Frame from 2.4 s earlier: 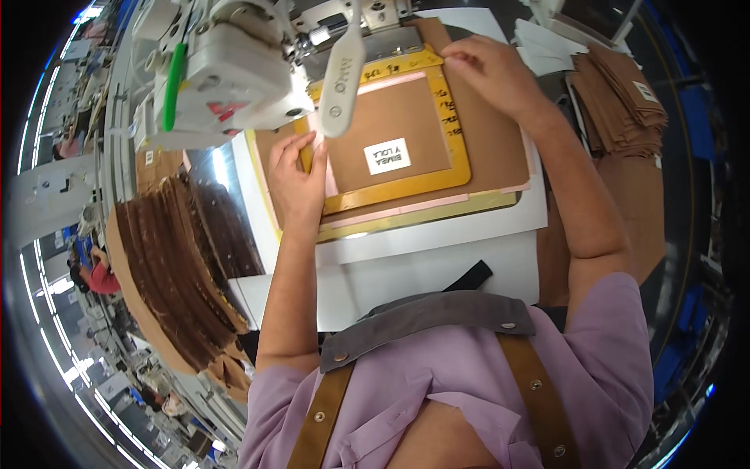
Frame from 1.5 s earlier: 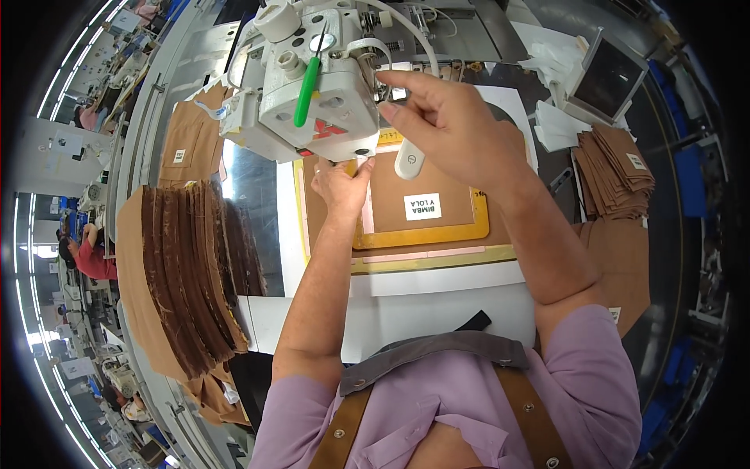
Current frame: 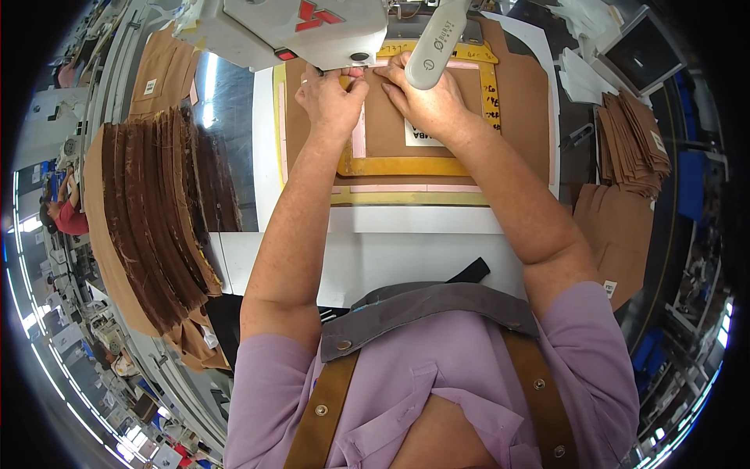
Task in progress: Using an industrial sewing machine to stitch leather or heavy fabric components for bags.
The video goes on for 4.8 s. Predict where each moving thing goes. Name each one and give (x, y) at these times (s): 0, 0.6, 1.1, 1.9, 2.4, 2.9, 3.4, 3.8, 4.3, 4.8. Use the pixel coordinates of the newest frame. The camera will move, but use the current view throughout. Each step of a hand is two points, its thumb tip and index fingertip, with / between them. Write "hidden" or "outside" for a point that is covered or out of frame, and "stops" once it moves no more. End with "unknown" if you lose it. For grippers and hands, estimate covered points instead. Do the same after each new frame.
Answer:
brown fabric pocket piece with white label: (393, 123) (393, 123) (393, 123) (412, 120) (411, 137) stops
black thread snips on a cord: (577, 136) (577, 136) (577, 136) (577, 136) (568, 142) (459, 83) (380, 70) (377, 71) (374, 72) (370, 71)
left hand: (360, 83)/(354, 77) (362, 78)/(348, 74) (358, 86)/(351, 85) (369, 88)/(357, 91) (354, 88)/(345, 90) (362, 91)/(354, 93) stops
right hand: (389, 86)/(380, 69) (421, 79)/(425, 62) (449, 78)/(458, 70) (438, 134)/(446, 123) (583, 149)/(578, 134) (466, 89)/(461, 73) (381, 65)/(379, 60) (387, 77)/(389, 69) (392, 79)/(385, 68) (383, 74)/(383, 73)

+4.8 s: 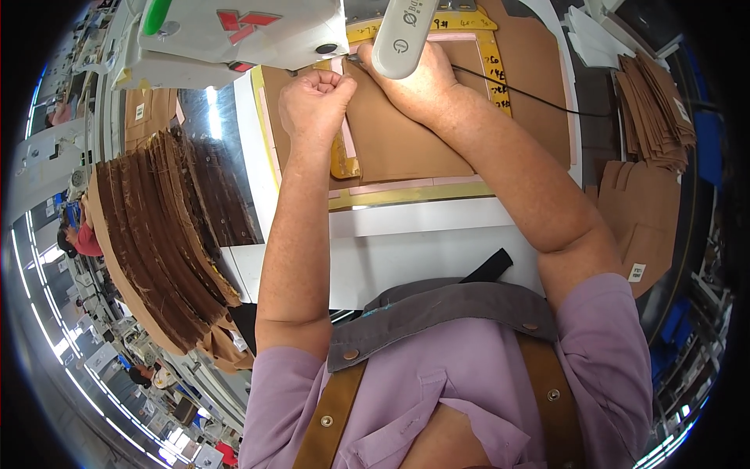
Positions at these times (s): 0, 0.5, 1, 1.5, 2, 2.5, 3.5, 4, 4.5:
brown fabric pocket piece with white label: (396, 135) (396, 135) (396, 135) (405, 136) (374, 110) (387, 119) (409, 117) (416, 107) (414, 109)
black thread snips on a cord: (356, 57) (367, 61) (389, 101) (413, 110) (390, 130) (406, 81) (369, 74) (365, 46) (359, 54)
left hand: (346, 82)/(341, 87) (355, 69)/(338, 68) (340, 62)/(331, 67) (308, 84)/(303, 80) (292, 91)/(296, 76) (347, 86)/(346, 70) (353, 81)/(349, 71) (355, 79)/(347, 85) (355, 78)/(349, 84)
right hand: (369, 59)/(369, 58) (391, 69)/(393, 55) (380, 139)/(382, 79) (406, 138)/(398, 93) (384, 148)/(380, 113) (400, 98)/(402, 71) (384, 79)/(374, 67) (381, 57)/(379, 37) (377, 56)/(375, 46)

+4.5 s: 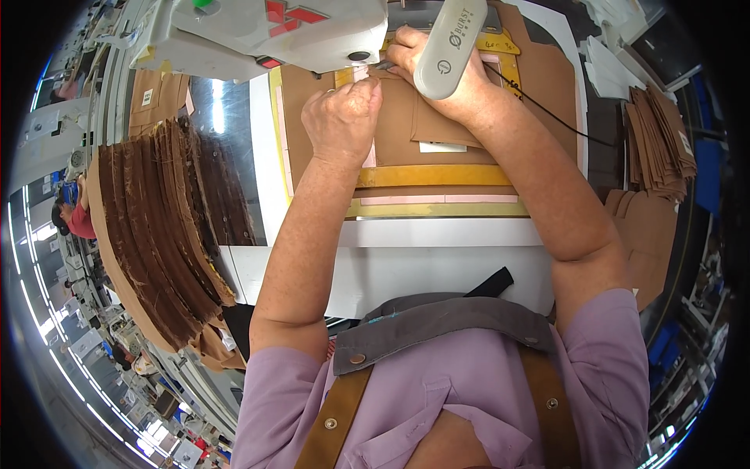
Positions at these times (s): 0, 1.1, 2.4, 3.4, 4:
black thread snips on a cord: (386, 63) (400, 58) (402, 72) (401, 78) (393, 85)
left hand: (376, 87)/(370, 92) (374, 87)/(372, 80) (375, 81)/(372, 71) (377, 78)/(373, 75) (374, 75)/(370, 78)
right hand: (399, 67)/(398, 57) (404, 69)/(407, 50) (406, 69)/(395, 60) (404, 70)/(391, 70) (398, 73)/(386, 67)

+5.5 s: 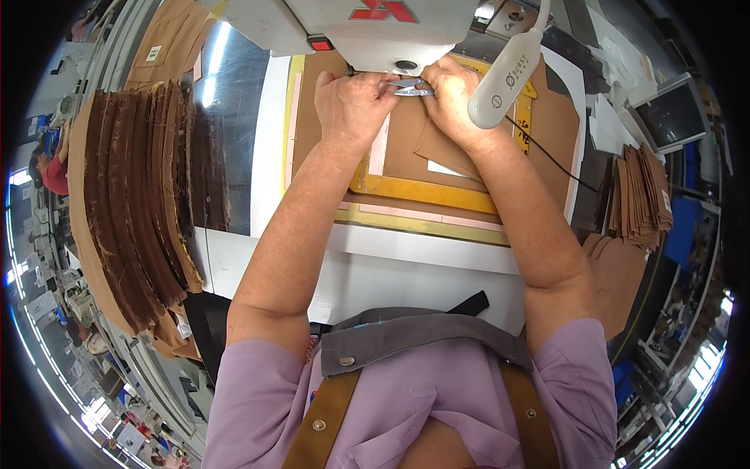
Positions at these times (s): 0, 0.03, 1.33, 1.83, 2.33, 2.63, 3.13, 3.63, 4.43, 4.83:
brown fabric pocket piece with white label: (436, 143) (435, 143) (446, 138) (453, 137) (447, 136) (448, 135) (446, 134) (447, 146) stops
black thread snips on a cord: (412, 87) (412, 87) (431, 85) (439, 68) hidden hidden hidden (533, 147) (478, 201) (513, 171)
left hand: (386, 92)/(389, 85) (387, 91)/(390, 84) (401, 82)/(376, 55) (394, 82)/(381, 65) (390, 79)/(374, 64) (390, 81)/(370, 60) (390, 87)/(368, 61) (390, 94)/(370, 71) (400, 114)/(405, 104) (411, 128)/(408, 102)
right hand: (423, 82)/(416, 77) (422, 83)/(417, 77) (429, 86)/(425, 68) (439, 75)/(443, 60) (427, 82)/(419, 70) (429, 82)/(420, 71) (434, 79)/(418, 68) (498, 162)/(517, 128) (471, 187)/(463, 179) (488, 171)/(493, 157)

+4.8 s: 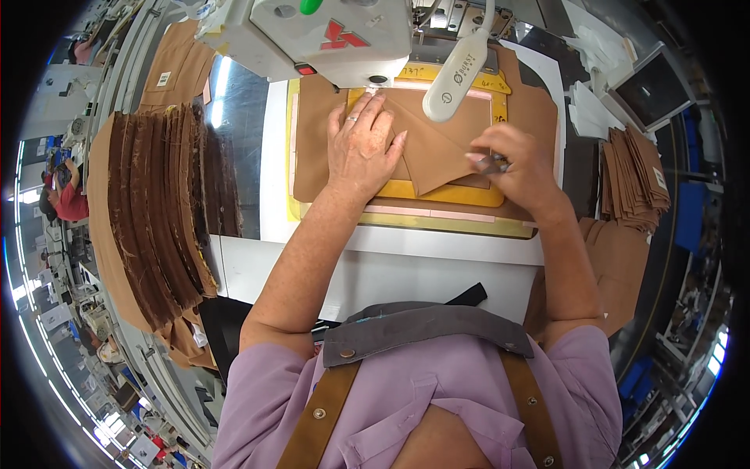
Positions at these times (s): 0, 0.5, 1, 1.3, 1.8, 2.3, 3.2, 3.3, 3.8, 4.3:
black thread snips on a cord: (492, 163) (567, 160) stops
green-handled awl: (311, 5) outside outside outside (467, 135) (407, 109) (403, 106) stops
right hand: (471, 166)/(474, 153) (554, 157)/(571, 139) (399, 14)/outside outside (449, 136)/(447, 122) (409, 136)/(395, 116) (405, 135)/(393, 116) stops

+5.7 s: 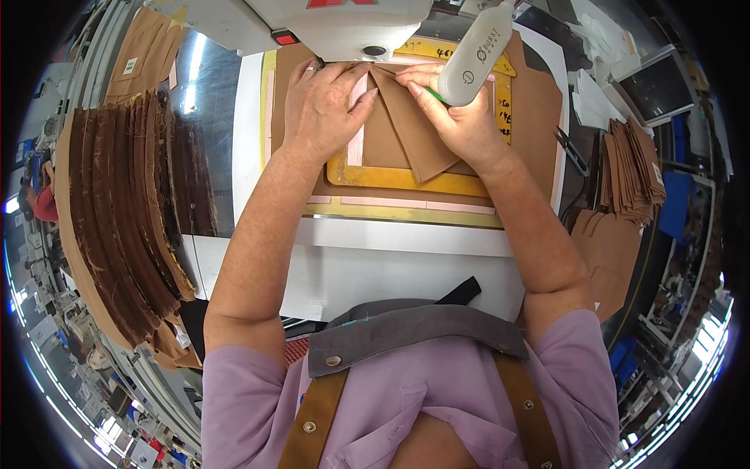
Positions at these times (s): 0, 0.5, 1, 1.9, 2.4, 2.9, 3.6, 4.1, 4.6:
brown fabric pocket piece with white label: (416, 131) (416, 131) (416, 131) (416, 131) (416, 131) (416, 131) (422, 118) (416, 128) (433, 118)
green-handled awl: (431, 91) (429, 88) (428, 86) (428, 83) (416, 74) (413, 70) hidden hidden hidden
right hand: (416, 91)/(406, 84) (411, 85)/(402, 78) (416, 85)/(405, 79) (415, 82)/(405, 77) (414, 72)/(406, 71) (418, 69)/(408, 65) (434, 167)/(420, 146) (405, 144)/(404, 104) (465, 78)/(471, 60)

